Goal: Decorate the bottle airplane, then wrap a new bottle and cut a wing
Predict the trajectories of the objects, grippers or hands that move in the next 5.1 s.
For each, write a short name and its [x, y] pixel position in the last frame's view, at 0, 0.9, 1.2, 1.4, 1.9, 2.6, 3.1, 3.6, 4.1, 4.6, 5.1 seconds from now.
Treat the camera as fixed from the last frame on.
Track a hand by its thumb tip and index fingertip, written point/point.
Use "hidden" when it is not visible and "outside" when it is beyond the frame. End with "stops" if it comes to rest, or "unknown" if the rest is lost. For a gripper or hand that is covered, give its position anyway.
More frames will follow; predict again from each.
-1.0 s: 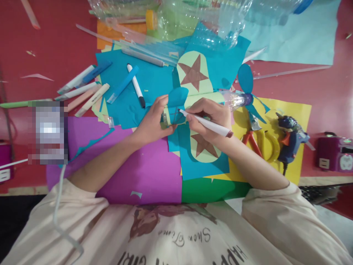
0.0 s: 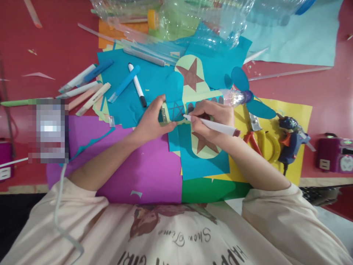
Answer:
white marker with brown end: [212, 125] [212, 127] [202, 126] [202, 126] [199, 126] [206, 127] [212, 126] [225, 117] [213, 120] stops
left hand: [176, 124]/[169, 101] [178, 125]/[171, 103] [178, 126]/[172, 102] [178, 126]/[171, 102] [177, 126]/[171, 102] [178, 125]/[171, 102] [178, 126]/[171, 105] [181, 126]/[173, 103] [179, 128]/[176, 104] stops
right hand: [189, 118]/[194, 123] [188, 119]/[190, 122] [180, 125]/[180, 121] [179, 124]/[179, 122] [178, 126]/[177, 120] [183, 124]/[185, 125] [189, 122]/[196, 129] [197, 114]/[202, 124] [189, 114]/[192, 119] stops

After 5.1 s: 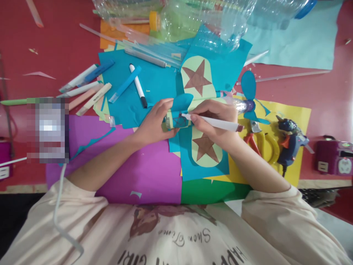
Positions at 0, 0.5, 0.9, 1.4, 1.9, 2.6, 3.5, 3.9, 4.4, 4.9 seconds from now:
white marker with brown end: [213, 122] [214, 121] [215, 122] [218, 121] [219, 122] [217, 121] [220, 119] [222, 118] [231, 117] [205, 125]
right hand: [189, 118]/[191, 122] [190, 115]/[193, 121] [191, 116]/[194, 123] [195, 115]/[197, 122] [195, 115]/[198, 122] [194, 114]/[197, 122] [197, 112]/[201, 121] [199, 112]/[203, 120] [208, 107]/[203, 115] [184, 124]/[182, 124]

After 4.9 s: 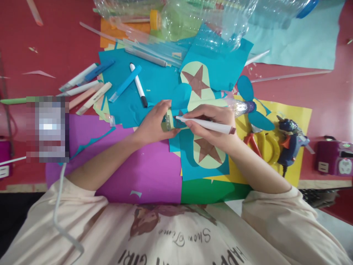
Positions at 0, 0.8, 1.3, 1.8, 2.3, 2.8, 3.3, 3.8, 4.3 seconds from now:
white marker with brown end: [206, 124] [207, 125] [209, 124] [209, 124] [210, 123] [223, 120] [207, 122] [205, 125] [207, 122]
left hand: [183, 130]/[173, 104] [181, 131]/[174, 103] [181, 130]/[175, 103] [181, 130]/[176, 104] [182, 130]/[175, 105] [180, 129]/[175, 105] [177, 126]/[171, 103] stops
right hand: [184, 124]/[182, 123] [186, 122]/[185, 125] [186, 121]/[185, 124] [186, 122]/[187, 125] [187, 120]/[189, 124] [198, 112]/[198, 116] [186, 120]/[188, 119] [184, 123]/[185, 124] [187, 119]/[188, 120]

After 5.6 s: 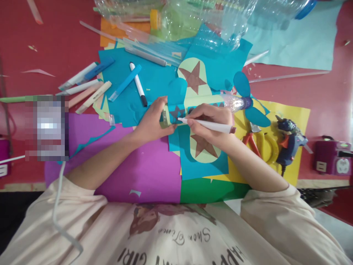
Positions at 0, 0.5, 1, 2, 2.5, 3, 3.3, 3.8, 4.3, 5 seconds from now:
white marker with brown end: [207, 124] [210, 121] [209, 124] [211, 120] [213, 120] [214, 120] [216, 120] [209, 127] stops
right hand: [185, 121]/[188, 126] [188, 116]/[193, 120] [187, 120]/[191, 126] [190, 115]/[195, 121] [192, 115]/[196, 122] [193, 113]/[197, 120] [194, 113]/[198, 121] [186, 125]/[189, 124] [187, 123]/[188, 124] [184, 125]/[186, 125]

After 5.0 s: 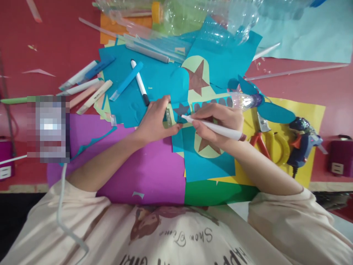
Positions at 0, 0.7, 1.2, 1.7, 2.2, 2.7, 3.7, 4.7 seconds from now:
white marker with brown end: [214, 127] [212, 131] [213, 127] [213, 129] [214, 128] [216, 128] [219, 124] [222, 124]
right hand: [189, 125]/[191, 125] [187, 127]/[190, 129] [190, 123]/[192, 125] [190, 125]/[192, 128] [191, 123]/[192, 127] [193, 122]/[194, 127] [194, 120]/[198, 125] [195, 118]/[201, 127]

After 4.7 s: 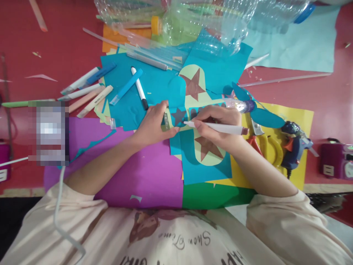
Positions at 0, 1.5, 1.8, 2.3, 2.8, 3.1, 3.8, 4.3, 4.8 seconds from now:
bottle airplane with star wings: [204, 106] [205, 106] [204, 105] [205, 106] [205, 106] [205, 105] [197, 80] [180, 68] [175, 87]
white marker with brown end: [217, 127] [218, 128] [218, 125] [219, 127] [219, 127] [220, 126] [220, 113] [221, 99] [219, 109]
left hand: [179, 129]/[172, 108] [180, 130]/[172, 108] [179, 129]/[171, 107] [181, 129]/[171, 108] [181, 130]/[172, 108] [181, 129]/[172, 108] [175, 118]/[157, 93] [184, 137]/[183, 106] [182, 150]/[199, 145]
right hand: [192, 122]/[197, 130] [194, 121]/[200, 130] [195, 118]/[199, 126] [195, 121]/[201, 130] [195, 121]/[202, 130] [197, 121]/[203, 130] [198, 114]/[198, 100] [197, 123]/[212, 77] [196, 110]/[206, 80]

